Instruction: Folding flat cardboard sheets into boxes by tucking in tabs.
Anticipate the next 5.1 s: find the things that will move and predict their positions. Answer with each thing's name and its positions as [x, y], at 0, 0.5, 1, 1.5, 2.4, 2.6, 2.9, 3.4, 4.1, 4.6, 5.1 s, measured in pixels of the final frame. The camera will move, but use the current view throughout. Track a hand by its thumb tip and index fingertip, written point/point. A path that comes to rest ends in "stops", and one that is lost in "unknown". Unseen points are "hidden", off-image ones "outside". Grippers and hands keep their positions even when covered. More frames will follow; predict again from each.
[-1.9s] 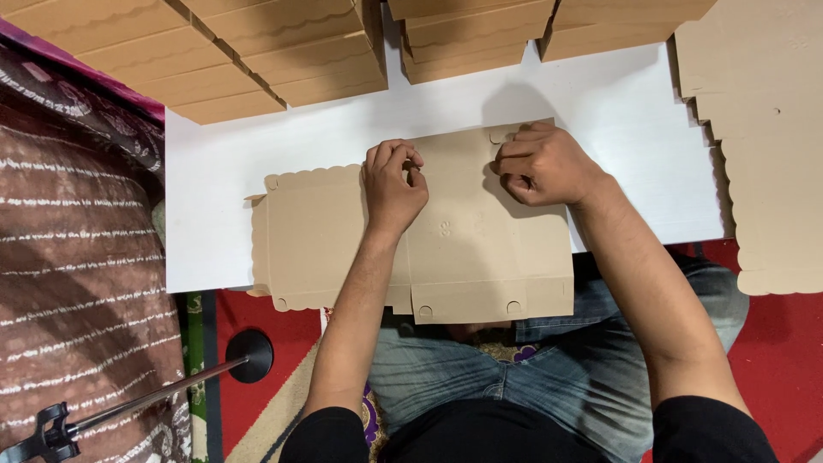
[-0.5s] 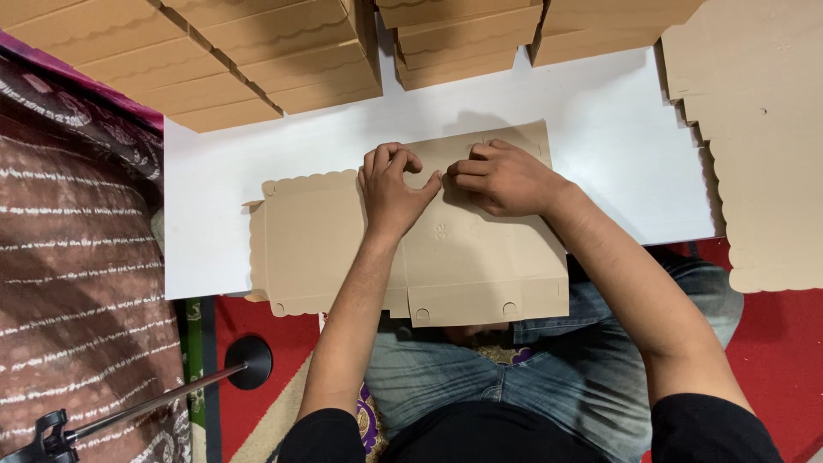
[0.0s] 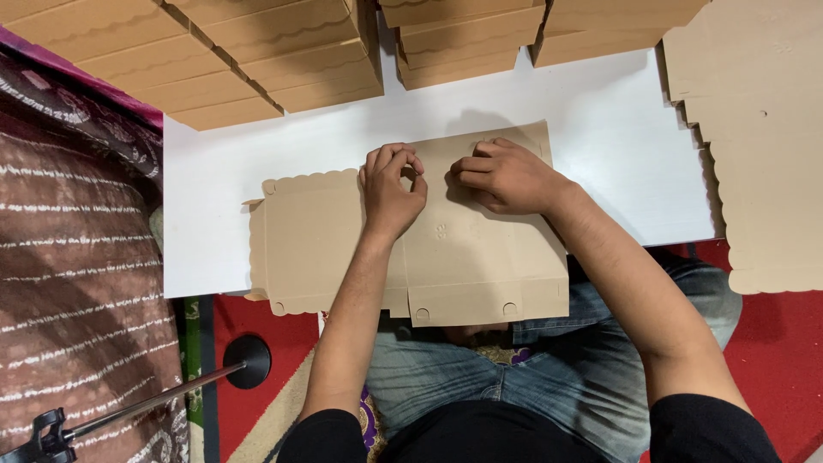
flat brown cardboard box blank with scalloped edges: [411, 233] [412, 232] [412, 233] [412, 233] [409, 233] [418, 234] [442, 233] [480, 230] stops
left hand: [419, 183]/[419, 177] [400, 188]/[418, 181] [399, 190]/[417, 180] [401, 189]/[418, 179] [422, 183]/[420, 180] [418, 182]/[417, 179] [423, 180]/[417, 170] [418, 188]/[406, 171] [385, 191]/[384, 182] [362, 194]/[360, 187] [364, 190]/[356, 184]
right hand: [471, 191]/[464, 182] [471, 187]/[470, 182] [474, 184]/[470, 181] [475, 178]/[455, 171] [470, 192]/[442, 180] [478, 191]/[450, 179] [506, 191]/[478, 177] [546, 189]/[516, 174] [557, 187]/[526, 172] [556, 186]/[524, 171] [494, 201]/[475, 182]

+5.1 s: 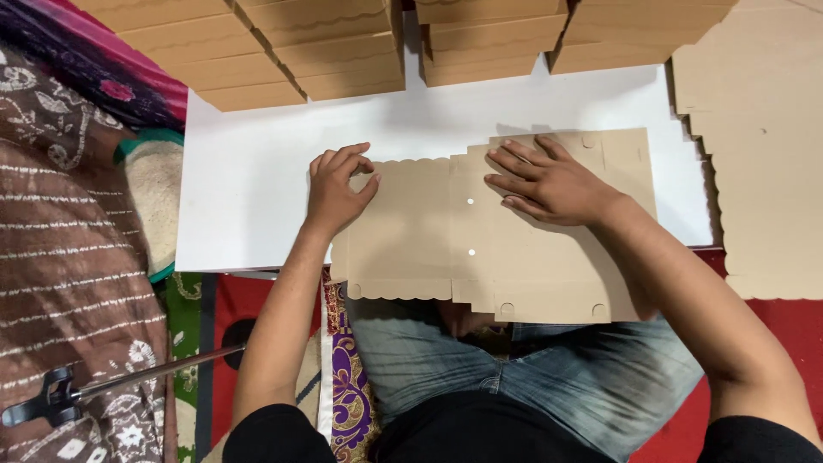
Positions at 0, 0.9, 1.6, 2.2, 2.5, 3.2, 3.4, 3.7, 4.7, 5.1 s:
left hand: [379, 179]/[372, 173] [372, 172]/[366, 172] [351, 168]/[351, 181] [379, 180]/[360, 170] [378, 180]/[361, 172] [377, 182]/[361, 173] [377, 182]/[361, 172] [377, 183]/[360, 174] [362, 186]/[360, 180] [362, 187]/[360, 182]
right hand: [507, 200]/[490, 179] [416, 195]/[414, 184] [412, 192]/[410, 185] [409, 195]/[394, 188] [410, 196]/[395, 186] [401, 196]/[395, 187] [399, 197]/[396, 187] [400, 197]/[397, 187] [406, 192]/[401, 188] [407, 193]/[399, 189]

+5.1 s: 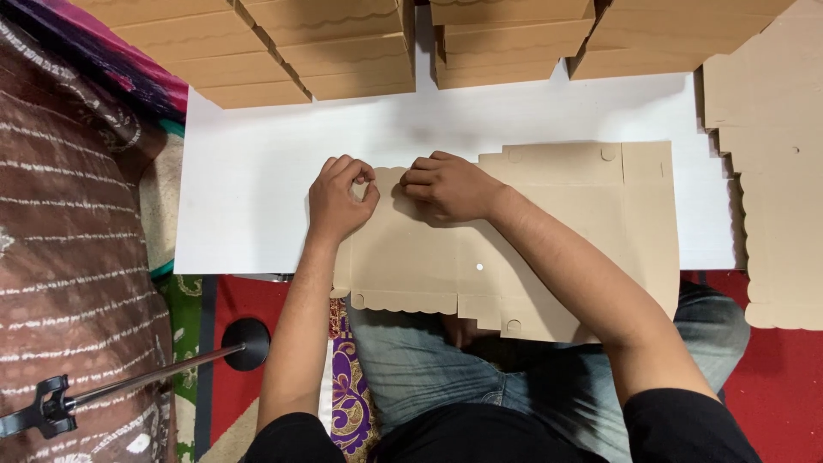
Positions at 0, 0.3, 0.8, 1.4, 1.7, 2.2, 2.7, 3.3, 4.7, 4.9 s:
left hand: [371, 189]/[370, 185] [372, 190]/[371, 184] [373, 190]/[372, 186] [373, 190]/[372, 186] [373, 190]/[372, 186] [373, 188]/[373, 184] [374, 188]/[374, 184] [375, 187]/[373, 184] [388, 188]/[370, 184] [390, 188]/[370, 183]
right hand: [418, 199]/[410, 194] [418, 199]/[415, 194] [437, 200]/[436, 197] [474, 194]/[484, 200] [497, 193]/[505, 201] [526, 190]/[525, 199] [548, 191]/[542, 197] [555, 194]/[546, 196] [421, 201]/[419, 198] [417, 201]/[414, 198]

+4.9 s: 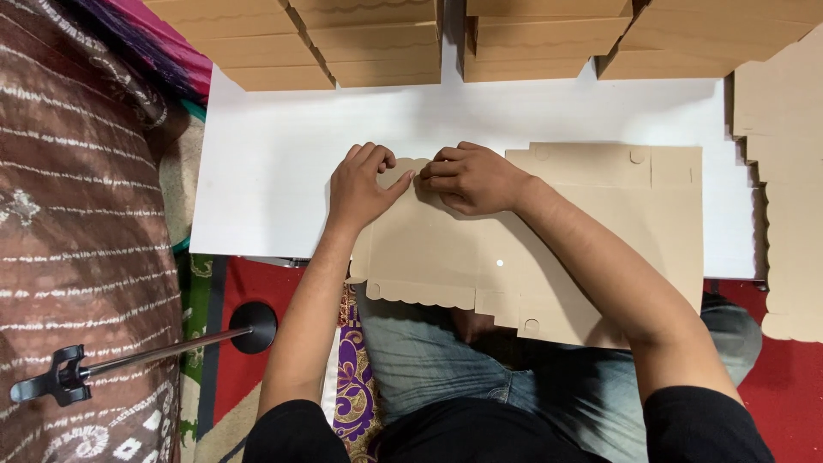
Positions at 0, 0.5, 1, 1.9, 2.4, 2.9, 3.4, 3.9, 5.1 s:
left hand: [410, 177]/[391, 170] [412, 176]/[391, 168] [395, 174]/[388, 165] [367, 174]/[364, 166] [360, 177]/[362, 174] [372, 174]/[369, 168] [377, 174]/[372, 168] [395, 177]/[375, 167] [368, 173]/[374, 163]

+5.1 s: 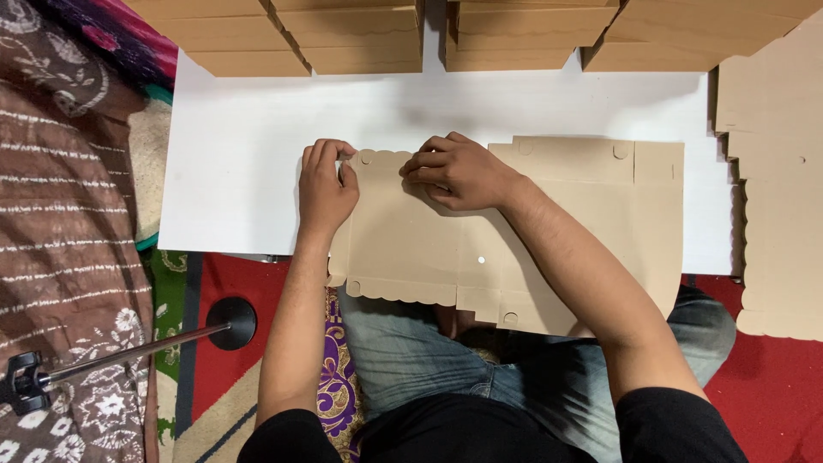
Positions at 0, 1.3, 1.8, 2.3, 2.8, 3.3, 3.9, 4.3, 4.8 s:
left hand: [346, 169]/[352, 159] [369, 175]/[354, 162] [379, 170]/[355, 160] [380, 170]/[357, 160] [368, 171]/[356, 161] [368, 171]/[356, 164] [354, 178]/[354, 170] [355, 177]/[357, 173] [362, 197]/[356, 203]
right hand: [426, 185]/[409, 182] [420, 184]/[409, 185] [422, 184]/[405, 184] [433, 183]/[387, 176] [428, 185]/[390, 174] [428, 185]/[385, 177] [428, 184]/[388, 175] stops

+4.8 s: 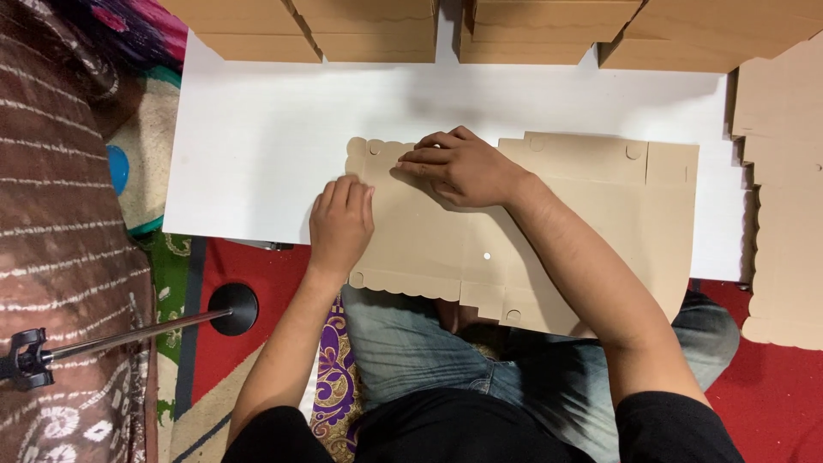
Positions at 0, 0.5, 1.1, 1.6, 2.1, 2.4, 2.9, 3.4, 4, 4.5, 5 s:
left hand: [369, 189]/[363, 194] [371, 220]/[366, 224] [368, 251]/[364, 248] [365, 221]/[365, 201] [377, 184]/[371, 164] [378, 205]/[368, 189] [373, 245]/[364, 230] [370, 260]/[364, 247] [363, 245]/[359, 232] [371, 201]/[371, 185] [374, 175]/[367, 159]

